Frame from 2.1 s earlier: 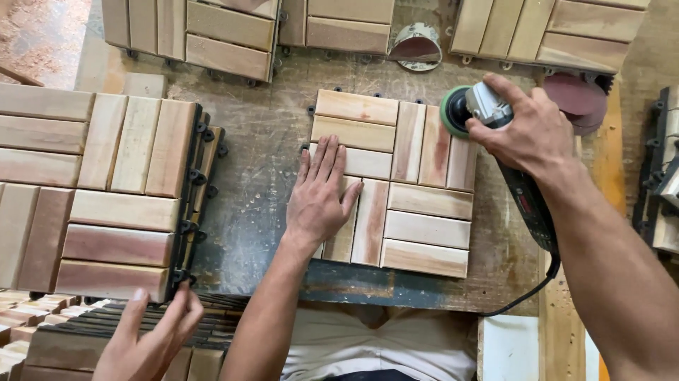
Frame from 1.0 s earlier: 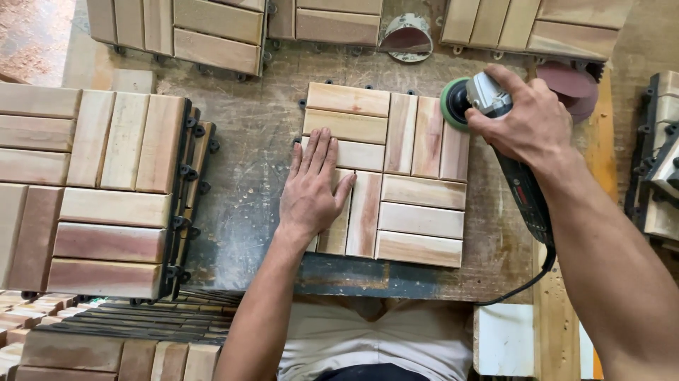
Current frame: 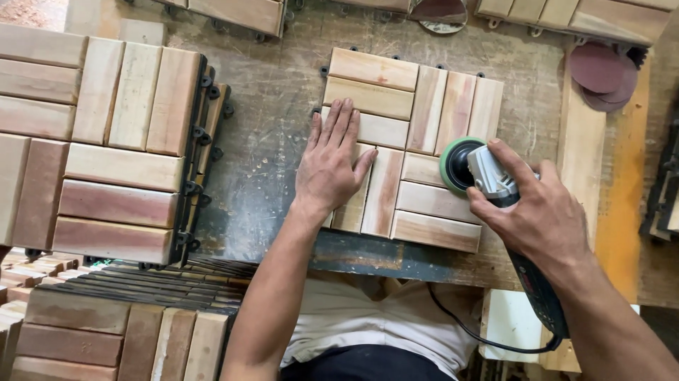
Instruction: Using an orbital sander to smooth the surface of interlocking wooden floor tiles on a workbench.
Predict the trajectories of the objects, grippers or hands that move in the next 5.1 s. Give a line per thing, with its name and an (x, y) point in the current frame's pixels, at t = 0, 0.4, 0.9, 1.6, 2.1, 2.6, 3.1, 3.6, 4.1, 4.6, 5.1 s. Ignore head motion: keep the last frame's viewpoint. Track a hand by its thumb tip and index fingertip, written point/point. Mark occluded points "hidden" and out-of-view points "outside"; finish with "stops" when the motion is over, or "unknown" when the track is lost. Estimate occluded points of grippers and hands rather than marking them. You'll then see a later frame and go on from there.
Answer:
orbital sander with green pad: (507, 212) (470, 207) (471, 203) (468, 200) (465, 191) (479, 204) (521, 243) (527, 214) (478, 192) (469, 192) (521, 225)
left hand: (376, 152)/(357, 109) (374, 152)/(357, 108) (374, 152)/(355, 110) (366, 147)/(356, 110) (365, 146)/(356, 109) (389, 166)/(360, 115) (439, 161)/(433, 114) (423, 161)/(409, 113) (370, 148)/(351, 107) (365, 146)/(349, 108) (365, 145)/(349, 107)
right hand: (470, 195)/(494, 140) (434, 198)/(454, 139) (435, 192)/(458, 134) (431, 192)/(452, 130) (429, 176)/(452, 121) (439, 191)/(461, 133) (484, 235)/(508, 179) (493, 194)/(522, 146) (440, 171)/(466, 122) (432, 175)/(458, 120) (491, 198)/(525, 152)

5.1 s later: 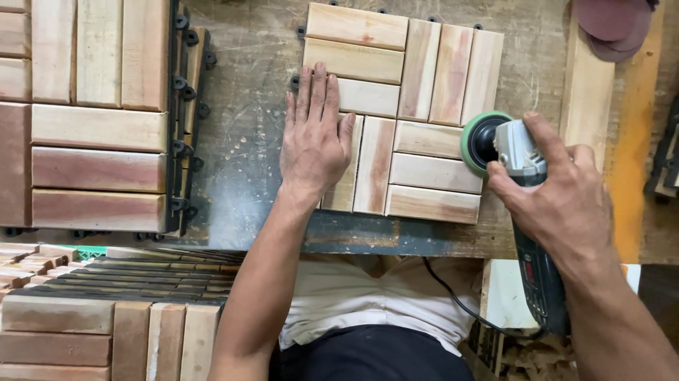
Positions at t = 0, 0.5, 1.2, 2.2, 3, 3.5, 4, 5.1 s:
orbital sander with green pad: (525, 194) (460, 217) (453, 245) (452, 242) (502, 248) (477, 241) (545, 239) (559, 245)
square wooden slat floor tile: (397, 119) (397, 119) (397, 119) (397, 119) (397, 119) (395, 121) (405, 135) (406, 142)
left hand: (352, 115)/(332, 73) (352, 116)/(332, 73) (348, 118)/(333, 78) (357, 152)/(344, 112) (353, 150)/(344, 113) (353, 180)/(304, 115) (376, 252)/(335, 174) (373, 253)/(332, 196)
right hand: (493, 166)/(530, 113) (420, 205)/(446, 144) (416, 241)/(439, 179) (413, 242)/(437, 178) (466, 242)/(498, 180) (441, 238)/(466, 175) (516, 229)/(562, 172) (525, 225)/(564, 168)

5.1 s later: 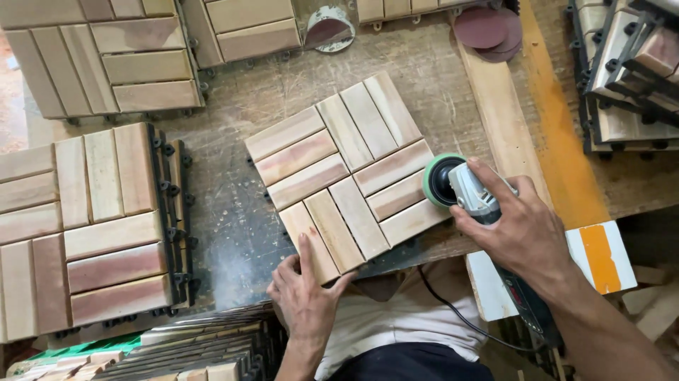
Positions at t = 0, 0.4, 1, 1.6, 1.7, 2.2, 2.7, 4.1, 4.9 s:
orbital sander with green pad: (489, 224) (462, 197) (411, 199) (460, 180) (463, 179) (417, 198) (439, 196) (460, 205) (485, 205)
left hand: (356, 277)/(300, 237) (321, 195)/(272, 164) (323, 168)/(275, 138) (321, 169)/(274, 138) (321, 169)/(273, 138) (317, 168)/(274, 139) (315, 168)/(274, 140) stops
right hand: (455, 216)/(472, 159) (422, 181)/(436, 131) (372, 190)/(378, 136) (421, 159)/(436, 111) (426, 158)/(442, 111) (378, 182)/(393, 131) (401, 179)/(416, 128) (423, 192)/(441, 140) (448, 189)/(469, 141)

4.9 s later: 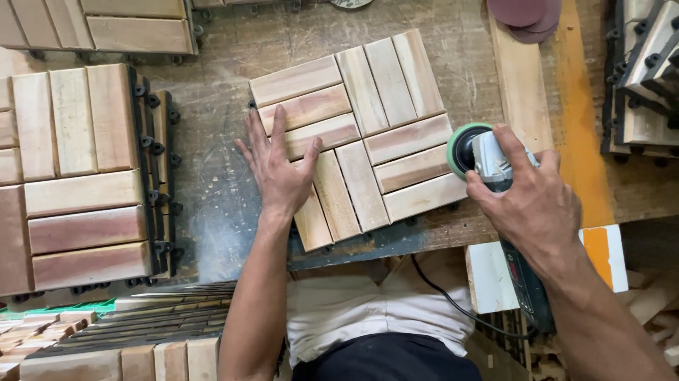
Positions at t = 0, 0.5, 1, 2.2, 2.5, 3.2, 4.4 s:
orbital sander with green pad: (506, 199) (497, 198) (455, 206) (484, 207) (471, 230) (483, 220) (460, 213)
right hand: (469, 178)/(498, 128) (460, 176)/(490, 127) (418, 193)/(440, 135) (449, 190)/(473, 136) (438, 220)/(459, 161) (447, 205)/(473, 147) (422, 203)/(445, 145)

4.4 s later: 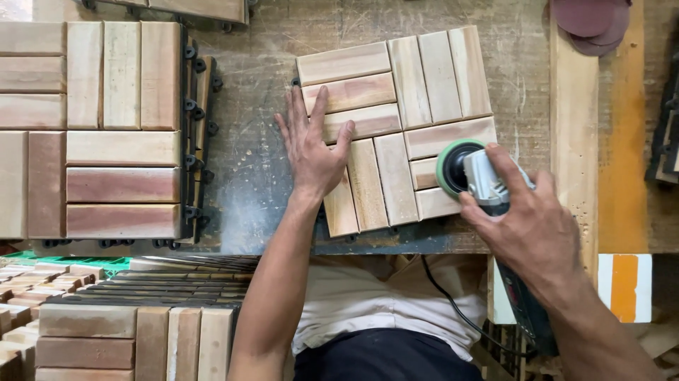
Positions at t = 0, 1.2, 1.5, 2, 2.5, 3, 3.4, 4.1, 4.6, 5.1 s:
orbital sander with green pad: (499, 218) (539, 235) (476, 244) (548, 237) (481, 242) (513, 210) (498, 179) (448, 203) (443, 170) (437, 229)
left hand: (350, 124)/(322, 85) (350, 123)/(323, 86) (350, 124)/(322, 86) (350, 123)/(322, 86) (349, 123)/(322, 86) (350, 119)/(325, 82) (352, 117)/(327, 78) (348, 108)/(329, 70) (341, 117)/(330, 81) (341, 123)/(329, 88)
right hand: (461, 202)/(492, 147) (507, 209)/(543, 161) (442, 238)/(470, 176) (520, 214)/(562, 170) (448, 236)/(474, 177) (481, 184)/(513, 135) (464, 145)/(499, 100) (410, 205)/(421, 140) (401, 163)/(412, 99) (403, 239)/(403, 174)

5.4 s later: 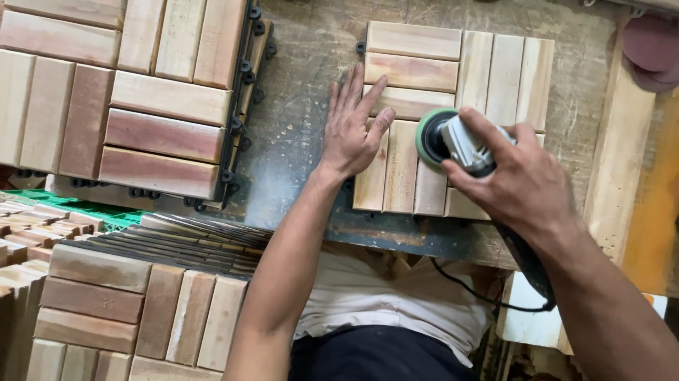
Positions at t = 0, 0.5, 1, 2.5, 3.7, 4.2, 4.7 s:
orbital sander with green pad: (488, 180) (466, 241) (461, 166) (423, 141) (515, 151) (500, 142) (499, 140)
left hand: (389, 112)/(384, 75) (390, 111)/(385, 75) (372, 113)/(372, 77) (306, 155)/(316, 124) (484, 216)/(488, 211) unknown
right hand: (446, 172)/(465, 109) (428, 249)/(438, 184) (416, 153)/(431, 87) (383, 137)/(393, 71) (474, 127)/(502, 70) (459, 130)/(477, 72) (457, 127)/(474, 70)

